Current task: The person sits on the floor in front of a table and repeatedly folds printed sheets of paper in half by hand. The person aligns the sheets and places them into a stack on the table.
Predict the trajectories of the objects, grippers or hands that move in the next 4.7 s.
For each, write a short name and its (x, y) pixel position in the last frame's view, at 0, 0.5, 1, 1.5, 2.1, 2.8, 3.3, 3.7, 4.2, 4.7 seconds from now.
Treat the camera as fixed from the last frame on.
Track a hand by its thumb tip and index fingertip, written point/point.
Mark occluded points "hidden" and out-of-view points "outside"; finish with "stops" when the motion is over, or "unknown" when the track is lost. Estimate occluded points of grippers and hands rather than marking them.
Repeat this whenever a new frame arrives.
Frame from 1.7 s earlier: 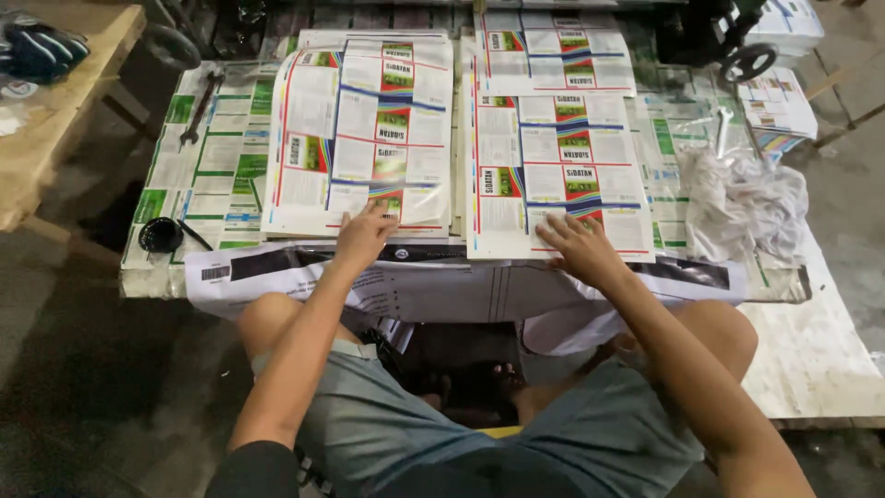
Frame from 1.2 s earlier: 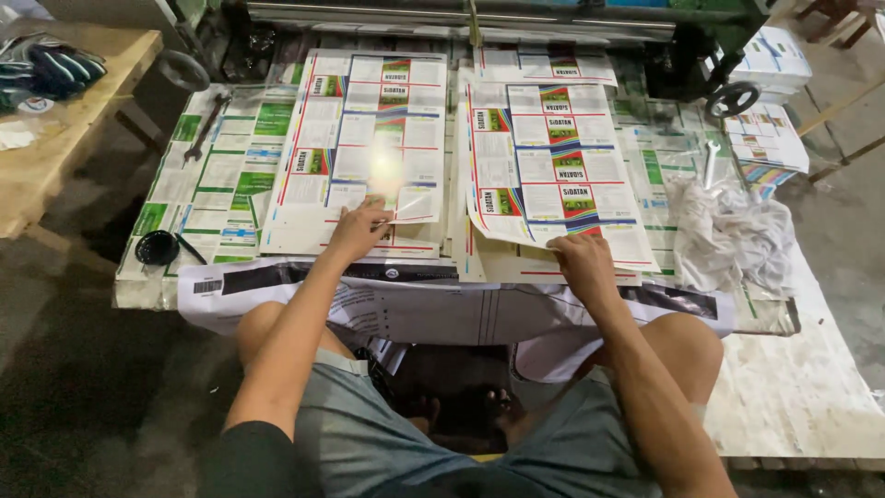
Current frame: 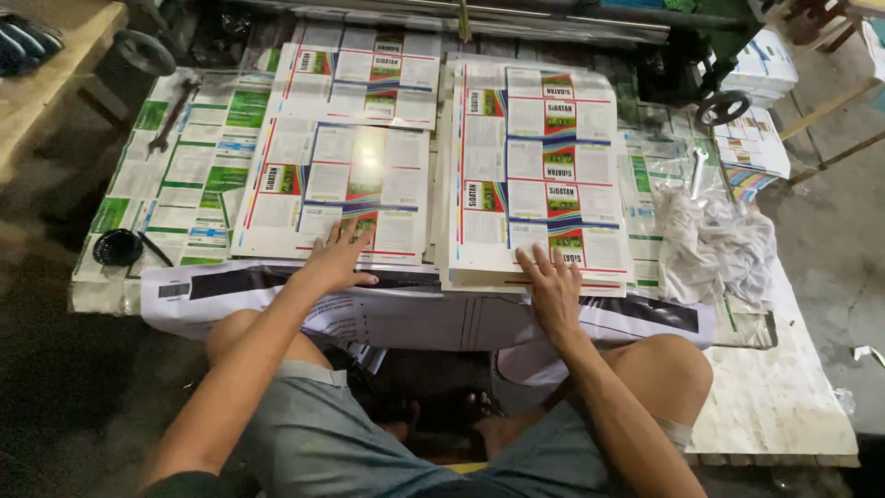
printed label sheet: (336, 190) (341, 167) (350, 147) (340, 149) (355, 133) (344, 82) (353, 51) (353, 51) hidden hidden
printed label sheet: hidden hidden hidden hidden (325, 223) (325, 223) (338, 175) (339, 166) (347, 144) (345, 139)
printed label sheet: (539, 166) (531, 138) (535, 108) (533, 74) (533, 74) hidden hidden hidden hidden hidden
printed label sheet: hidden (532, 246) (532, 246) (531, 200) (548, 182) (516, 134) (519, 153) (530, 129) (525, 99) (535, 67)
left hand: (373, 278)/(371, 224) (363, 262)/(370, 230) (364, 248)/(364, 246) (363, 238)/(364, 237) (368, 222)/(374, 213) (365, 167)/(372, 149) (376, 260)/(374, 219) (368, 250)/(364, 249) (376, 240)/(368, 239) (359, 206)/(354, 204)
right hand: (538, 275)/(522, 247) (534, 232)/(523, 205) (532, 184)/(524, 164) (515, 292)/(511, 243) (532, 272)/(543, 274) (544, 231)/(535, 216) (535, 265)/(525, 236) (538, 221)/(533, 198) (533, 177)/(531, 154) (522, 276)/(523, 227)

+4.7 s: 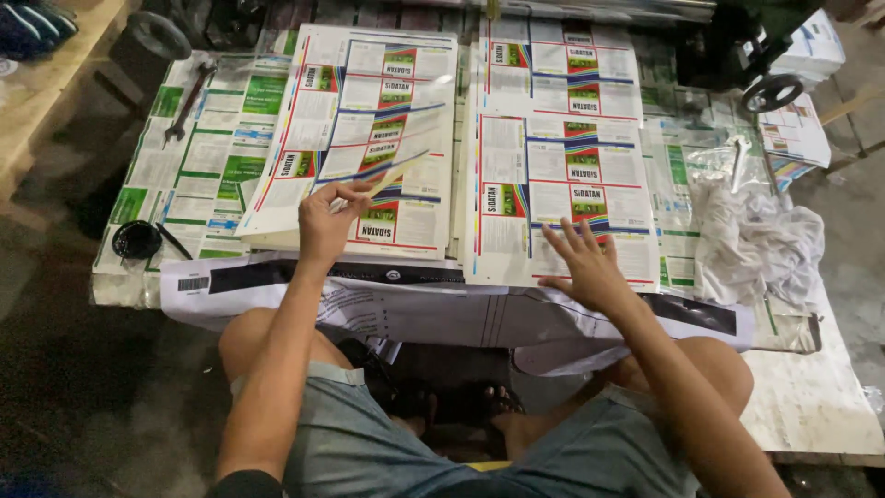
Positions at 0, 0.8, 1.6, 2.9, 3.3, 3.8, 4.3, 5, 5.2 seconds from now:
printed label sheet: (359, 131) (380, 123) (359, 72) hidden hidden hidden hidden hidden hidden
printed label sheet: (380, 225) (380, 225) (380, 225) (353, 126) (368, 140) (374, 112) (374, 82) (375, 52) (375, 52)
printed label sheet: hidden hidden hidden hidden (336, 226) (336, 226) (336, 226) (349, 177) (350, 169)
printed label sheet: (560, 196) (569, 169) (565, 166) (565, 64) (565, 64) (565, 64) hidden hidden hidden
printed label sheet: hidden hidden (537, 208) (537, 208) (586, 231) (627, 185) (565, 103) (544, 162) (534, 157)
left hand: (373, 203)/(368, 200) (380, 221)/(391, 200) (397, 182)/(394, 147) (384, 236)/(391, 204) (384, 232)/(390, 204) (387, 205)/(390, 176) (390, 179)/(396, 151) (386, 256)/(383, 206) (379, 261)/(382, 219)
right hand: (541, 276)/(544, 224) (548, 272)/(562, 274) (591, 243)/(582, 227) (543, 223)/(546, 185) (546, 290)/(534, 253) (564, 267)/(556, 252) (572, 255)/(561, 235) (566, 270)/(551, 235) (572, 241)/(558, 225)

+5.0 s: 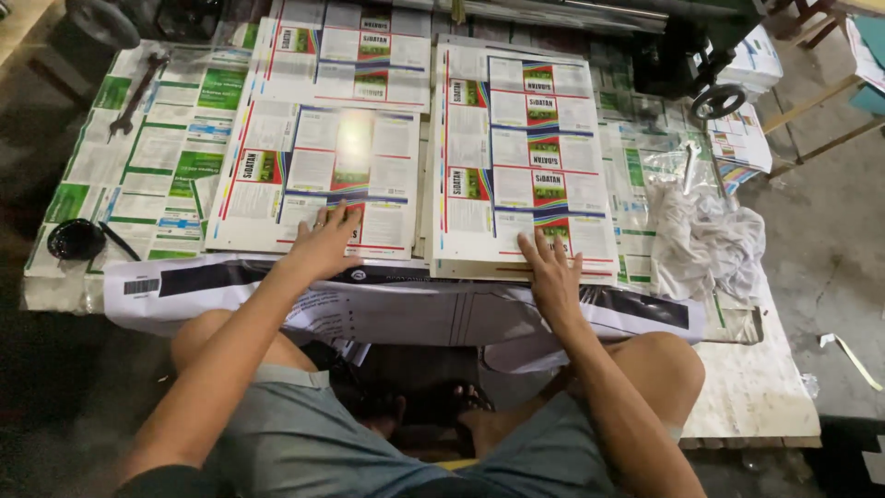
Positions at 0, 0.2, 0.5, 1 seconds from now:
printed label sheet: (318, 177) (320, 169) (329, 158) (324, 135)
printed label sheet: (523, 155) (511, 152) (504, 129) (505, 85)
left hand: (358, 257)/(355, 206) (352, 262)/(354, 219) (354, 263)/(357, 223) (343, 246)/(354, 227)
right hand: (537, 267)/(522, 233) (543, 239)/(529, 223) (542, 224)/(529, 201) (534, 178)/(527, 155)

